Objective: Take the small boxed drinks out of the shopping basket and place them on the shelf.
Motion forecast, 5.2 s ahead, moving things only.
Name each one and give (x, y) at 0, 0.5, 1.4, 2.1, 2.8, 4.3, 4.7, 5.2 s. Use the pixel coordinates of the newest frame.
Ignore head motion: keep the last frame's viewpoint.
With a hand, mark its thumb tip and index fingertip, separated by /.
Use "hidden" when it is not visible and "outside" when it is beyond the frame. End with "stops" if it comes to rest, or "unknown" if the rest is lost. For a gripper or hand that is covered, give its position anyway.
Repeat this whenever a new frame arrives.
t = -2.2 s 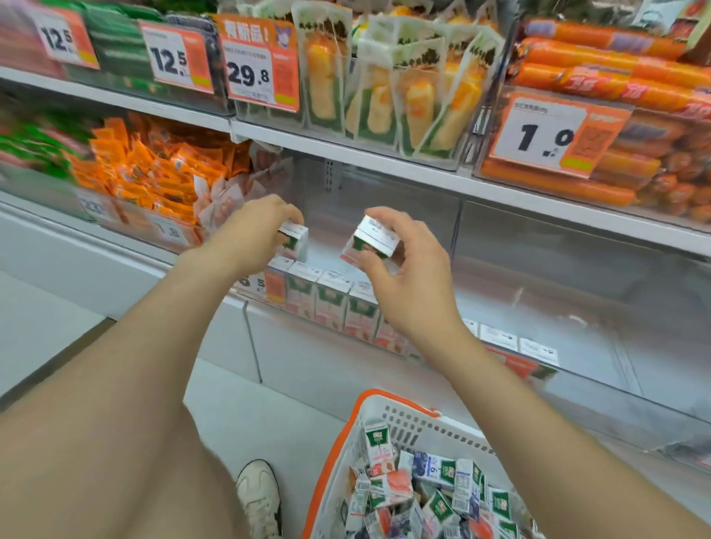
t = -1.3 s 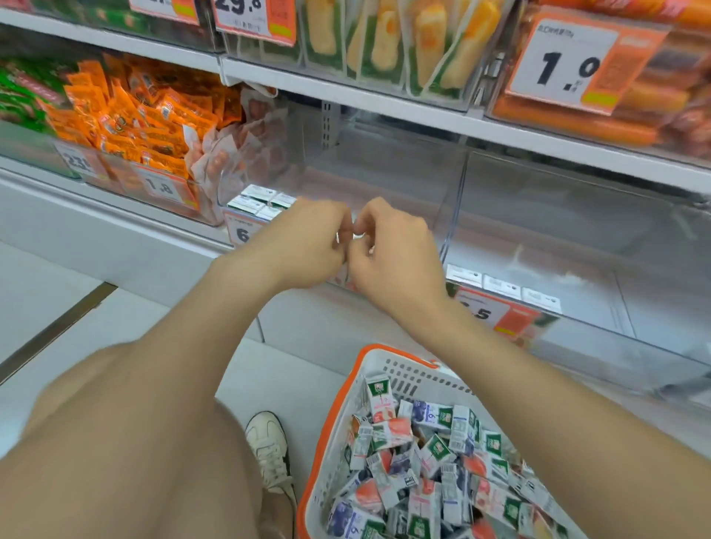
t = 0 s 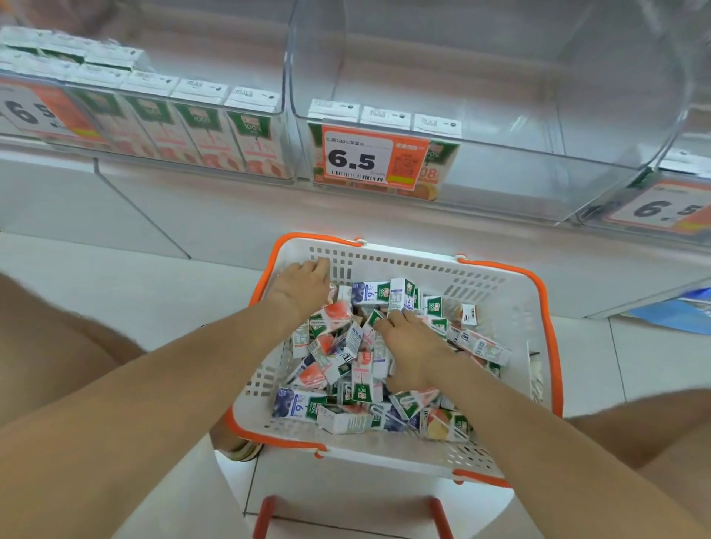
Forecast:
peach juice carton: (321, 292) (335, 299) (267, 130) (177, 69) (162, 64) stops
grape juice carton: hidden (377, 292) (357, 165) (188, 17) (410, 59) outside outside outside
left hand: (300, 291)/(319, 267) (306, 294)/(323, 278) (277, 113)/(287, 63) (155, 56)/(192, 44) (398, 63)/(409, 41) (682, 233)/outside (682, 232)/outside (506, 288)/(516, 302)
right hand: (390, 385)/(381, 329) (383, 277)/(380, 296) (362, 128)/(370, 76) (204, 12)/outside (436, 21)/(425, 5) outside outside (561, 315)/(575, 340)

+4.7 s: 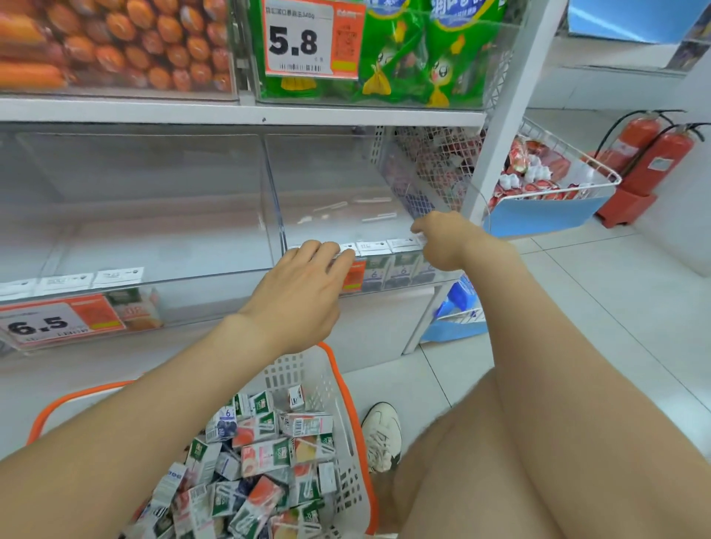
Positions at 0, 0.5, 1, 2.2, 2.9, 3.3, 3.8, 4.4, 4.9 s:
peach juice carton: hidden hidden hidden (141, 413) outside outside outside outside outside
peach juice carton: hidden (260, 458) (260, 458) (208, 386) (38, 388) outside outside outside outside
left hand: (327, 297)/(344, 254) (229, 382)/(229, 393) (159, 506)/(203, 477) (143, 419)/(134, 417) outside outside outside outside (44, 492)/(59, 493)
right hand: (435, 245)/(419, 232) (265, 388)/(270, 407) (273, 449)/(265, 460) (204, 387)/(218, 387) outside/(8, 344) outside outside outside (161, 438)/(162, 443)

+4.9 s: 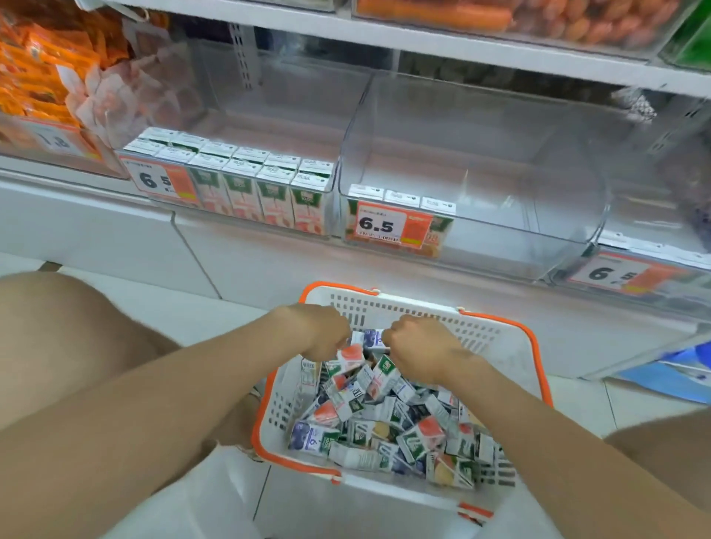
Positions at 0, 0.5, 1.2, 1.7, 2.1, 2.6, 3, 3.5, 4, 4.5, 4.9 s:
peach juice carton: (351, 357) (355, 354) (359, 351) (386, 317) (424, 219) (500, 204) (557, 224) outside outside outside outside
grape juice carton: (410, 346) (410, 346) (423, 330) (424, 292) (493, 199) (540, 209) (631, 223) outside outside outside outside
left hand: (324, 342)/(325, 347) (326, 364)/(363, 339) (343, 354)/(362, 336) (395, 308)/(382, 296) (410, 206)/(402, 197) (527, 242)/(493, 203) (586, 220)/(565, 209) outside outside outside outside
right hand: (401, 345)/(397, 348) (418, 379)/(392, 348) (424, 333)/(418, 301) (406, 301)/(420, 269) (474, 216)/(495, 174) (527, 183)/(517, 184) (610, 193)/(607, 193) outside outside outside outside

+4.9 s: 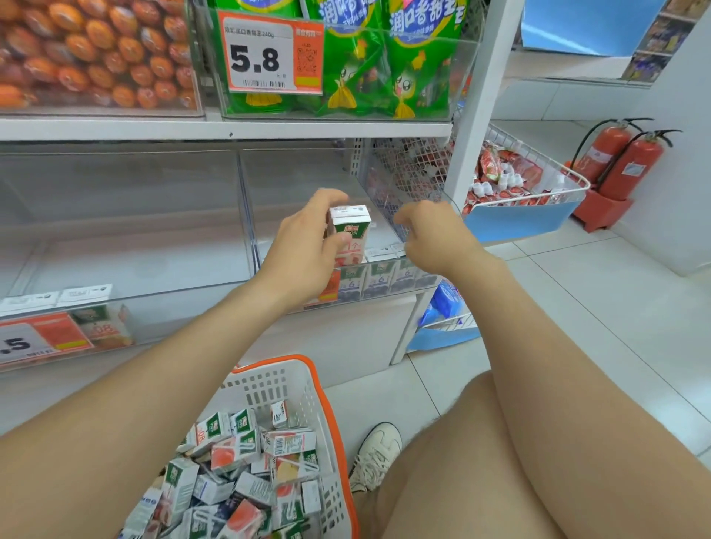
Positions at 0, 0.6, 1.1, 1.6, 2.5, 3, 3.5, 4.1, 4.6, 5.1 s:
peach juice carton: (348, 236) (100, 272) outside outside outside outside stops
peach juice carton: hidden hidden hidden hidden hidden hidden hidden hidden (159, 483) (90, 456)
left hand: (343, 232)/(346, 201) (77, 234)/(100, 218) outside outside outside outside outside/(41, 507) outside/(123, 511) (94, 499)/(60, 520) outside/(13, 482)
right hand: (424, 233)/(404, 222) (117, 243)/(122, 237) outside outside outside outside (112, 458)/(109, 473) (173, 489)/(160, 472) (170, 495)/(164, 452) (88, 426)/(98, 402)

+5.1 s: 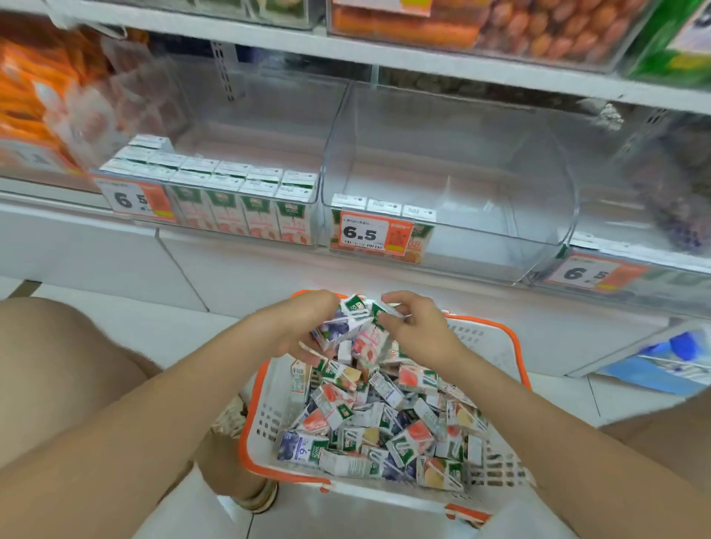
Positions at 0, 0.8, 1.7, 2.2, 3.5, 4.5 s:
grape juice carton: (342, 321) (285, 239) (136, 112) (179, 111) (644, 156) (580, 227)
peach juice carton: (373, 333) (328, 240) (176, 137) hidden hidden hidden
left hand: (334, 316)/(343, 328) (287, 220)/(285, 233) (130, 117)/(111, 107) (174, 100)/(167, 86) (551, 235)/(570, 221) (514, 270)/(551, 239)
right hand: (380, 312)/(382, 297) (344, 208)/(349, 196) (176, 141)/(187, 141) (209, 113)/(196, 81) (673, 146)/(681, 126) (597, 222)/(576, 211)

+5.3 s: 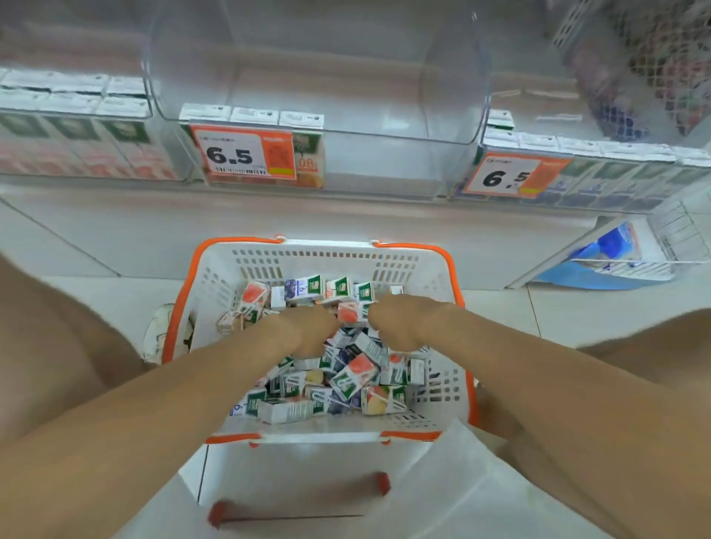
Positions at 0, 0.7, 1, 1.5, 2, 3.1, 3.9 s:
grape juice carton: hidden (322, 362) (310, 344) (298, 295) (228, 192) outside outside
peach juice carton: (353, 376) (351, 369) (351, 366) (345, 255) (280, 163) outside hidden
left hand: (315, 341)/(315, 342) (313, 378)/(316, 347) (311, 357)/(312, 321) (296, 271)/(287, 275) (224, 158)/(229, 155) outside outside
right hand: (397, 323)/(395, 332) (366, 372)/(347, 351) (375, 374)/(350, 345) (351, 235)/(348, 259) (274, 152)/(271, 152) outside outside

